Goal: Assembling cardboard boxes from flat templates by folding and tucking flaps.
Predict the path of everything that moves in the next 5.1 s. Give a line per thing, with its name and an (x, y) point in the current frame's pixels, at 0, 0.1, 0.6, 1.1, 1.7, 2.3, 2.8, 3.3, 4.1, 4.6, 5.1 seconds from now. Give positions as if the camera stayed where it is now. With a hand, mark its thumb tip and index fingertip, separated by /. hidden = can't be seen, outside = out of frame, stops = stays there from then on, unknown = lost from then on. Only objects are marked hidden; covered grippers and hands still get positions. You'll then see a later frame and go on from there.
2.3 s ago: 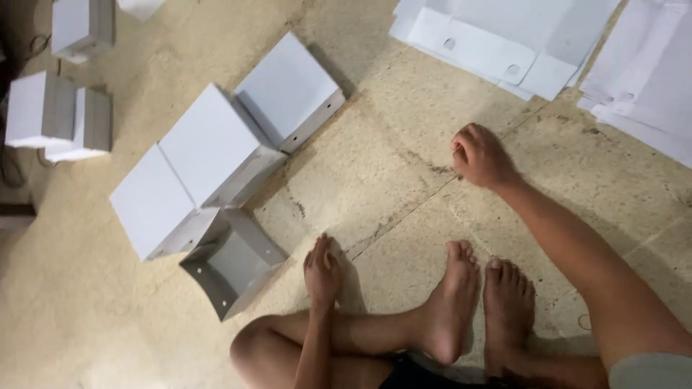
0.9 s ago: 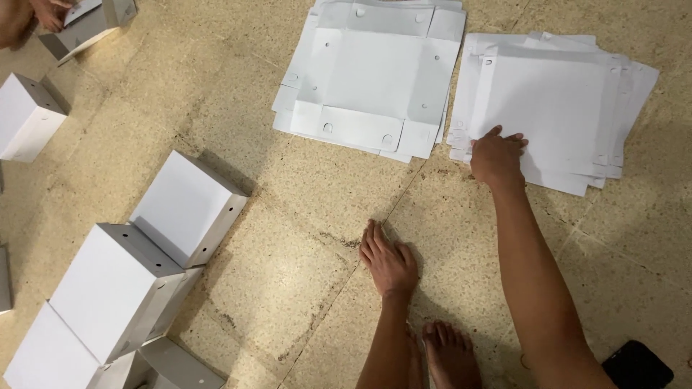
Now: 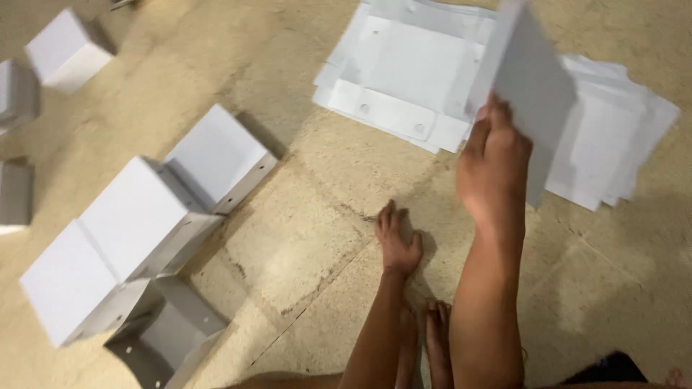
white and grey cardboard lid template: (524, 92) (398, 105) (308, 222) (277, 265) (263, 279) (257, 293) (258, 294) (261, 293) (251, 295) (252, 289) (253, 286)
left hand: (416, 234)/(407, 210) (386, 250)/(393, 226) (289, 354)/(263, 336) (318, 345)/(296, 312) (322, 319)/(314, 302) (282, 336)/(290, 323) (274, 335)/(270, 322) (278, 331)/(281, 330) (283, 317)/(270, 312) (289, 324)/(275, 314) (297, 334)/(280, 309)
right hand: (491, 116)/(482, 97) (421, 146)/(418, 126) (388, 202)/(381, 198) (342, 269)/(347, 270) (317, 287)/(332, 295) (331, 273)/(316, 253) (339, 270)/(331, 267) (328, 281)/(332, 262) (302, 306)/(311, 270) (312, 284)/(309, 260) (321, 285)/(305, 268)

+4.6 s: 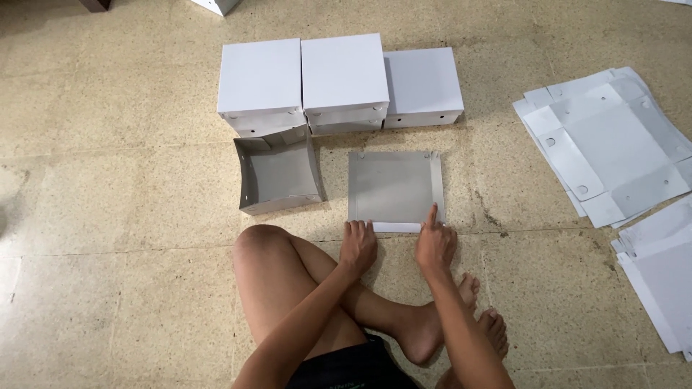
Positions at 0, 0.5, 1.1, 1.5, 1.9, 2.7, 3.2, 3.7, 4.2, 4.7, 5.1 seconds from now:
white and grey cardboard lid template: (396, 191) (397, 190) (398, 188) (401, 185) (400, 184) (405, 179) (406, 195) (407, 190) (414, 194) (407, 193) (400, 200)
left hand: (372, 239)/(367, 225) (380, 250)/(381, 224) (378, 247)/(381, 219) (385, 244)/(381, 214) (388, 243)/(380, 212) (389, 241)/(386, 212) (364, 233)/(362, 203) (395, 251)/(399, 227) (395, 249)/(394, 242) (370, 239)/(373, 237) (359, 229)/(353, 215)
right hand: (422, 226)/(434, 209) (421, 234)/(419, 213) (395, 238)/(407, 211) (391, 237)/(418, 213) (393, 237)/(408, 213) (403, 241)/(413, 216) (422, 230)/(417, 213) (402, 230)/(410, 224) (427, 228)/(431, 208) (456, 229)/(455, 210) (451, 226)/(454, 226)

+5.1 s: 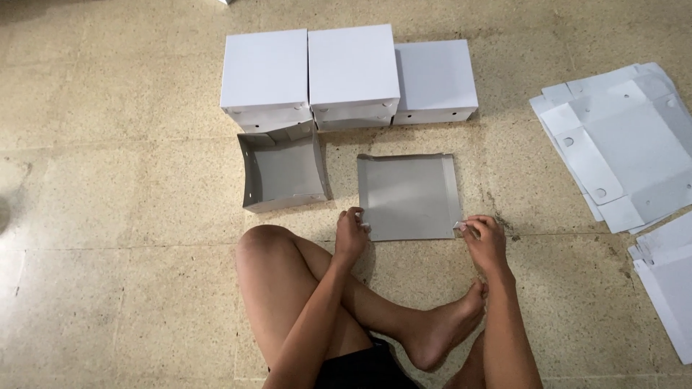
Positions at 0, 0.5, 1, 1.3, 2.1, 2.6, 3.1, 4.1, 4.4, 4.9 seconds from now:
left hand: (365, 227)/(360, 211) (366, 232)/(368, 232) (376, 238)/(375, 231) (371, 230)/(376, 218) (398, 250)/(385, 223) (401, 252)/(402, 221) (402, 248)/(399, 218) (356, 222)/(363, 209) (357, 223)/(354, 207) (370, 227)/(369, 212)
right hand: (462, 225)/(464, 225) (456, 225)/(448, 219) (445, 234)/(458, 215) (447, 223)/(445, 209) (427, 233)/(414, 210) (430, 241)/(418, 214) (432, 243)/(426, 216) (447, 227)/(446, 219) (442, 226)/(448, 217) (447, 231)/(449, 213)

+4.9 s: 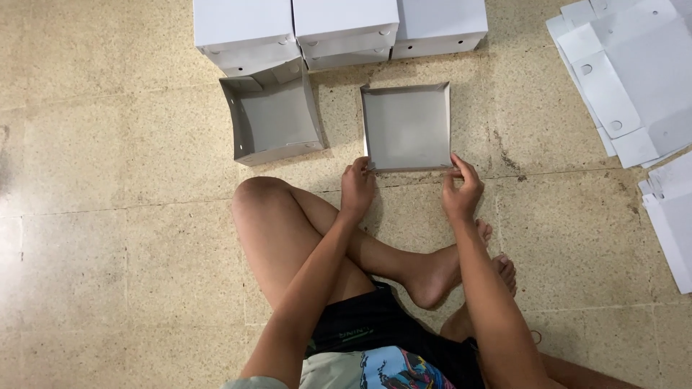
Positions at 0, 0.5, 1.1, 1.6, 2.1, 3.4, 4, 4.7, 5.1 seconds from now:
white and grey cardboard lid template: (407, 128) (406, 128) (408, 130) (409, 126) (434, 110) (409, 114) (415, 116) (407, 116) (403, 116)
left hand: (370, 174)/(368, 159) (371, 175)/(371, 163) (371, 175)/(369, 157) (381, 177)/(383, 178) (461, 170)/(458, 159) (442, 183)/(445, 169) (440, 179)/(444, 172) (437, 173)/(442, 167) (436, 171)/(439, 162)
right hand: (450, 174)/(452, 155) (446, 171)/(448, 157) (433, 170)/(444, 160) (447, 167)/(472, 152) (453, 155)/(466, 135) (451, 174)/(453, 169) (451, 178)/(451, 175) (447, 178)/(448, 168) (445, 172)/(442, 164)

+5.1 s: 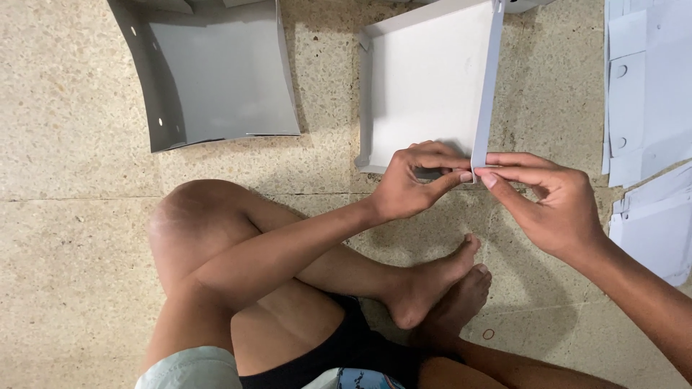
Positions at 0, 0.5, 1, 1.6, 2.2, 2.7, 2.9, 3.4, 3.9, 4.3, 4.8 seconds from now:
white and grey cardboard lid template: (428, 89) (445, 107) (480, 177) (477, 201) (470, 197) (469, 200) (471, 200) (472, 198) (465, 199) (466, 199) (458, 216)
left hand: (469, 177)/(476, 164) (477, 208)/(479, 197) (408, 252)/(407, 249) (392, 265)/(370, 239) (405, 270)/(394, 242) (495, 251)/(500, 217) (517, 251)/(524, 235) (513, 249)/(518, 242) (510, 260)/(514, 254) (503, 252)/(510, 252) (506, 255)/(507, 243)
right hand: (486, 180)/(480, 168) (480, 205)/(496, 161) (516, 188)/(519, 138) (561, 221)/(547, 165) (551, 246)/(540, 202) (543, 234)/(530, 211) (545, 245)/(532, 218) (534, 259)/(536, 231) (541, 262)/(528, 230) (535, 260)/(528, 230) (542, 246)/(550, 230)

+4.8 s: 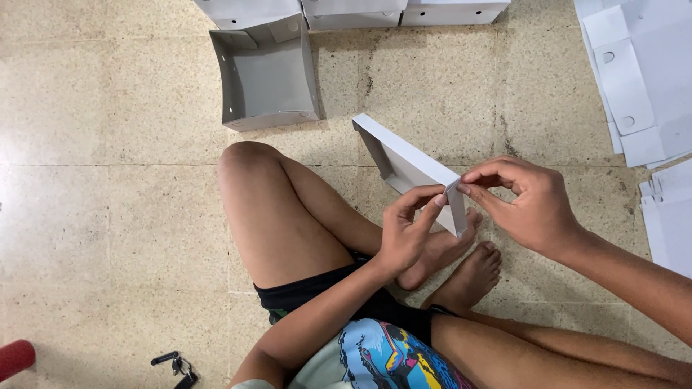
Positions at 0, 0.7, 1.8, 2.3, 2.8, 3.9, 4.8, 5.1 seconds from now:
white and grey cardboard lid template: (411, 171) (401, 174) (396, 171) (396, 170) (400, 168) (405, 170) (421, 145) (412, 123)
left hand: (443, 198)/(448, 191) (443, 200)/(445, 198) (441, 195)/(441, 189) (443, 196)/(444, 190) (440, 193)/(442, 188) (443, 195)/(449, 196) (465, 199)/(466, 191) (427, 183)/(443, 175)
right hand: (462, 190)/(467, 179) (452, 206)/(458, 192) (455, 194)/(452, 183) (455, 192)/(451, 187) (454, 196)/(449, 189) (461, 195)/(443, 176) (483, 191)/(473, 185) (504, 193)/(491, 180)

